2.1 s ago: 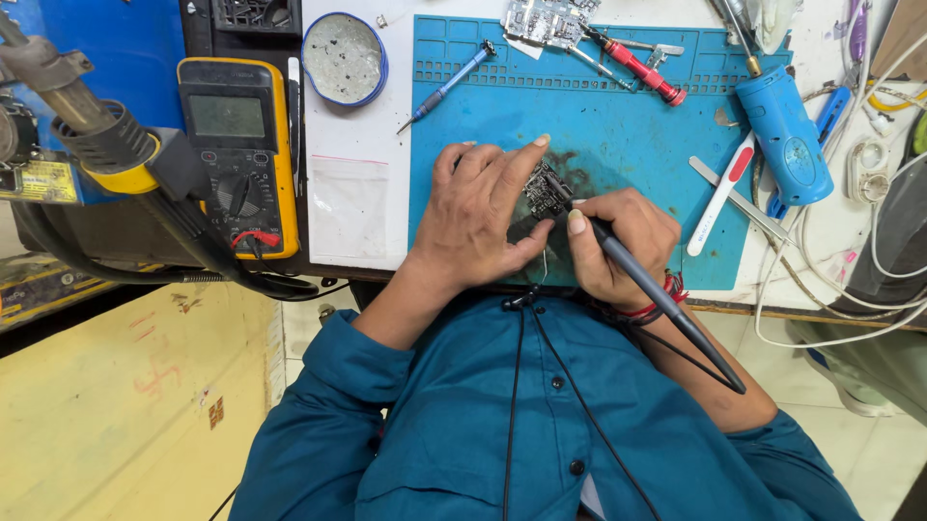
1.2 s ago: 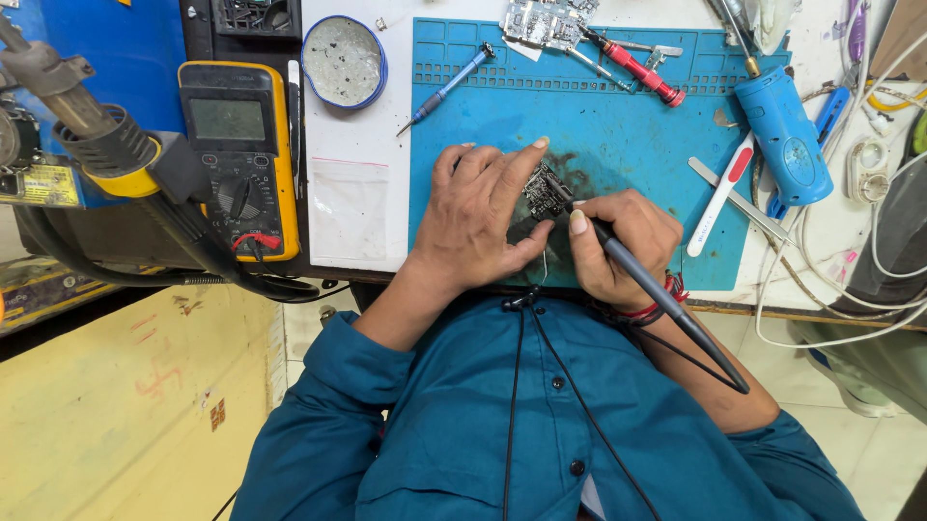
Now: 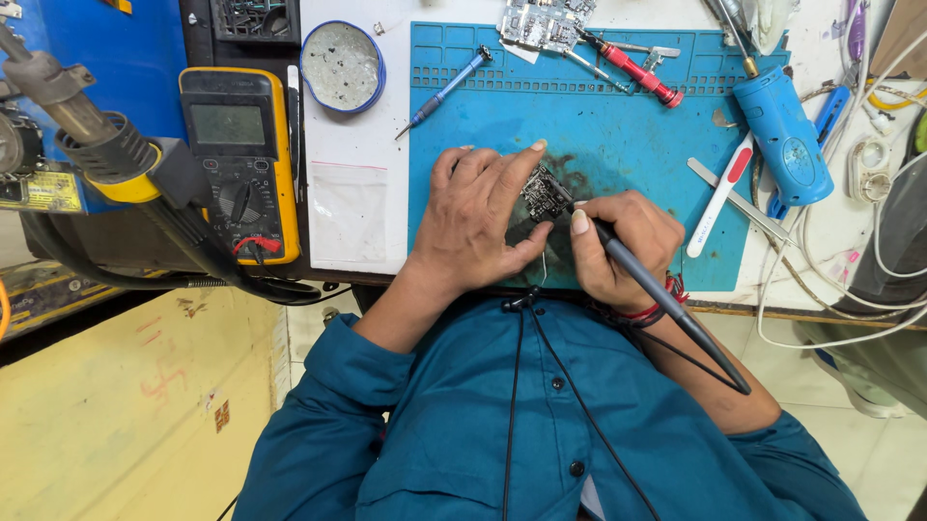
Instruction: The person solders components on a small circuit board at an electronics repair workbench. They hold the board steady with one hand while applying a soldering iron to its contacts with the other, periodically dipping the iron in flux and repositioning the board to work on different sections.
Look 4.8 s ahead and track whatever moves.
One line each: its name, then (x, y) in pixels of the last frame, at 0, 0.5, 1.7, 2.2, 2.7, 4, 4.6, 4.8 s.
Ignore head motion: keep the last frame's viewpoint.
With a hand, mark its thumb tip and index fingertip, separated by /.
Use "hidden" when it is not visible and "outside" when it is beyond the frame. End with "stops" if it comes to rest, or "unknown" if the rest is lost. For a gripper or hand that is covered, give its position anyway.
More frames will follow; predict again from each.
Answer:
grey soldering iron: (624, 256) (627, 253) (641, 248) (649, 243) (651, 246) (652, 242) (650, 254) (649, 254)
small black circuit board: (542, 194) (544, 194) (546, 191) (541, 190) (530, 184) stops
blue precision screwdriver: (446, 91) (446, 91) (446, 91) (446, 91) (446, 91) (446, 91) (432, 110) (301, 75)
left hand: (546, 227)/(539, 142) (549, 228)/(539, 143) (532, 208)/(537, 145) (530, 207)/(537, 145) (529, 216)/(531, 139) (505, 177)/(501, 119) (429, 130)/(432, 97) (308, 69)/(294, 59)
right hand: (578, 209)/(586, 209) (585, 206)/(591, 205) (590, 203)/(595, 204) (604, 196)/(608, 195) (599, 200)/(604, 201) (604, 199)/(610, 190) (603, 213)/(607, 204) (602, 216)/(608, 204)

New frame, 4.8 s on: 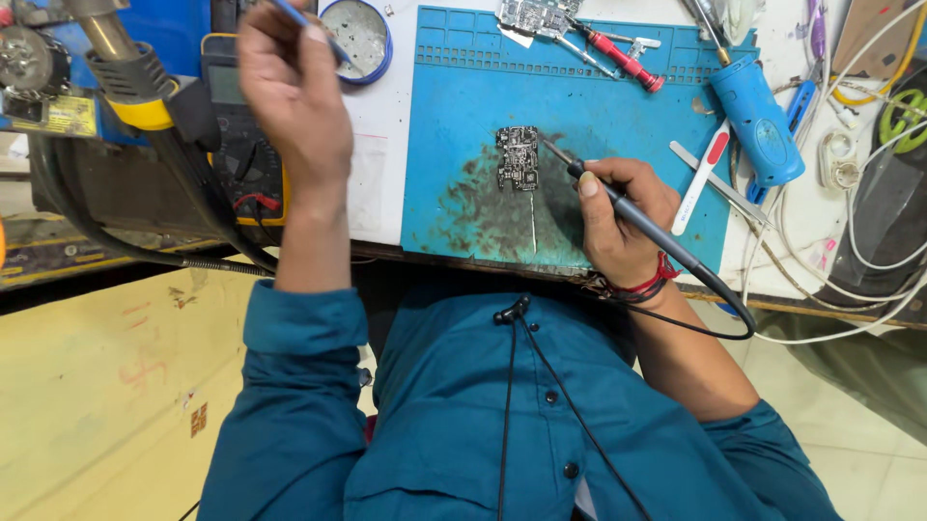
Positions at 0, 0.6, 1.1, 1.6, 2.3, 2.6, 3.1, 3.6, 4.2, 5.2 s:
grey soldering iron: (632, 214) (631, 213) (639, 217) (630, 220) (620, 210) (617, 212) (615, 213) (618, 213) (613, 214) (562, 185)
blue precision screwdriver: (316, 30) (330, 18) (450, 107) (487, 129) (482, 127) (480, 128) (482, 129) (481, 129) (480, 129) (459, 126)
left hand: (322, 24)/(311, 15) (335, 18)/outside (447, 108)/(445, 91) (494, 134)/(490, 117) (493, 133)/(487, 114) (492, 133)/(486, 113) (492, 135)/(486, 112) (491, 134)/(485, 114) (491, 135)/(485, 116) (468, 130)/(461, 109)
right hand: (588, 176)/(594, 167) (583, 174)/(590, 165) (598, 174)/(600, 173) (582, 178)/(588, 185) (570, 171)/(577, 176) (570, 176)/(575, 178) (568, 179)/(574, 179) (570, 178)/(575, 180) (566, 180)/(572, 182) (545, 175)/(542, 132)

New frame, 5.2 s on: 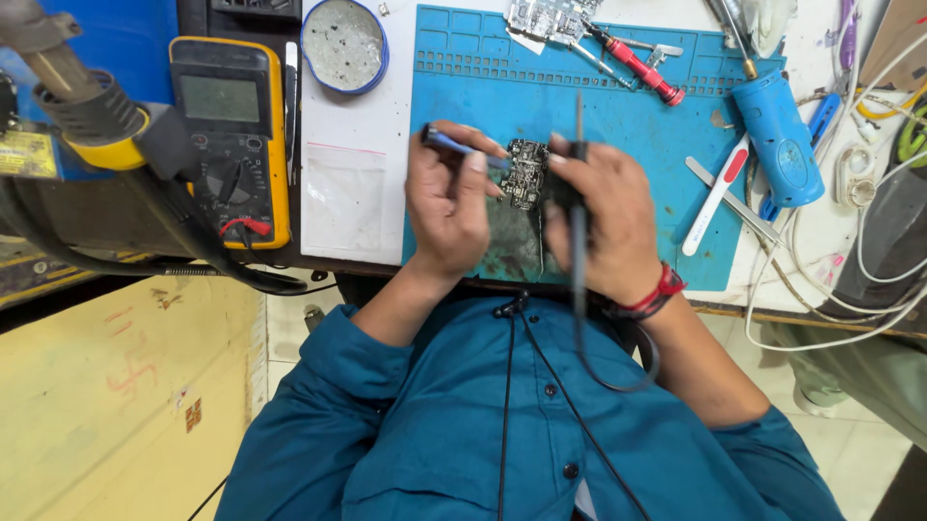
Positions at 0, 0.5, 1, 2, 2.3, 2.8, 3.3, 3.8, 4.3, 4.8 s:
grey soldering iron: (578, 217) (593, 212) (584, 204) (605, 245) stops
blue precision screwdriver: (466, 151) (438, 145) (470, 149) (481, 145) stops
left hand: (476, 154)/(469, 131) (445, 144)/(429, 120) (484, 154)/(472, 130) (499, 150)/(485, 132) stops
right hand: (559, 203)/(559, 161) (555, 180)/(583, 140) (544, 191)/(563, 140) (560, 201)/(567, 204) (558, 204)/(565, 203) (561, 201)/(568, 204) (560, 196)/(567, 194) (562, 197)/(566, 197) (566, 193)/(571, 191) (562, 192)/(567, 187)

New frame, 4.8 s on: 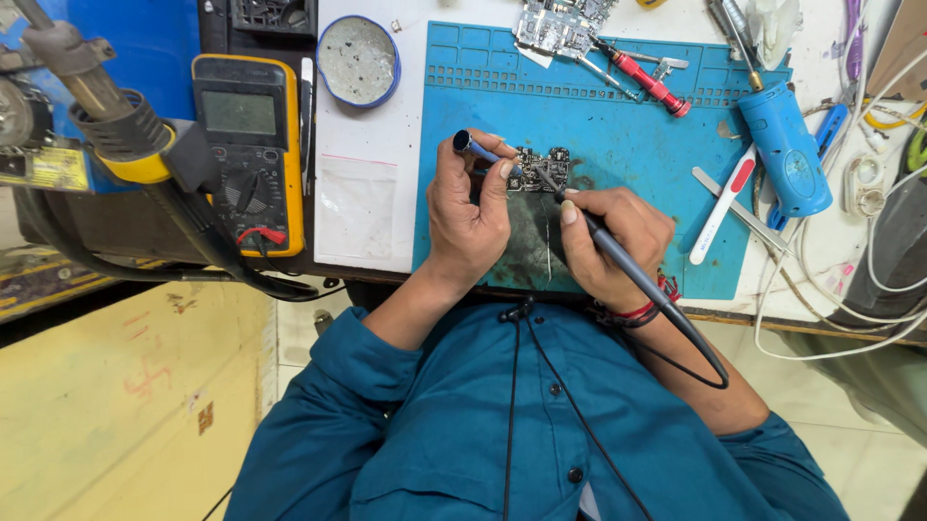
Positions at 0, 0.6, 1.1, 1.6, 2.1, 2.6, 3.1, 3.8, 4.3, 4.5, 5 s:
grey soldering iron: (613, 249) (584, 217) (601, 208) (614, 241) (613, 238) (612, 238) (609, 239) (610, 238) (608, 238) (608, 240) (616, 238)
right hand: (569, 203)/(574, 198) (541, 197)/(579, 156) (568, 181)/(603, 140) (568, 203)/(572, 195) (567, 200)/(572, 195) (566, 199)/(572, 196) (564, 201)/(569, 196) (566, 199)/(570, 197) (564, 201)/(568, 195) (564, 201)/(568, 198) (573, 197)/(581, 192)

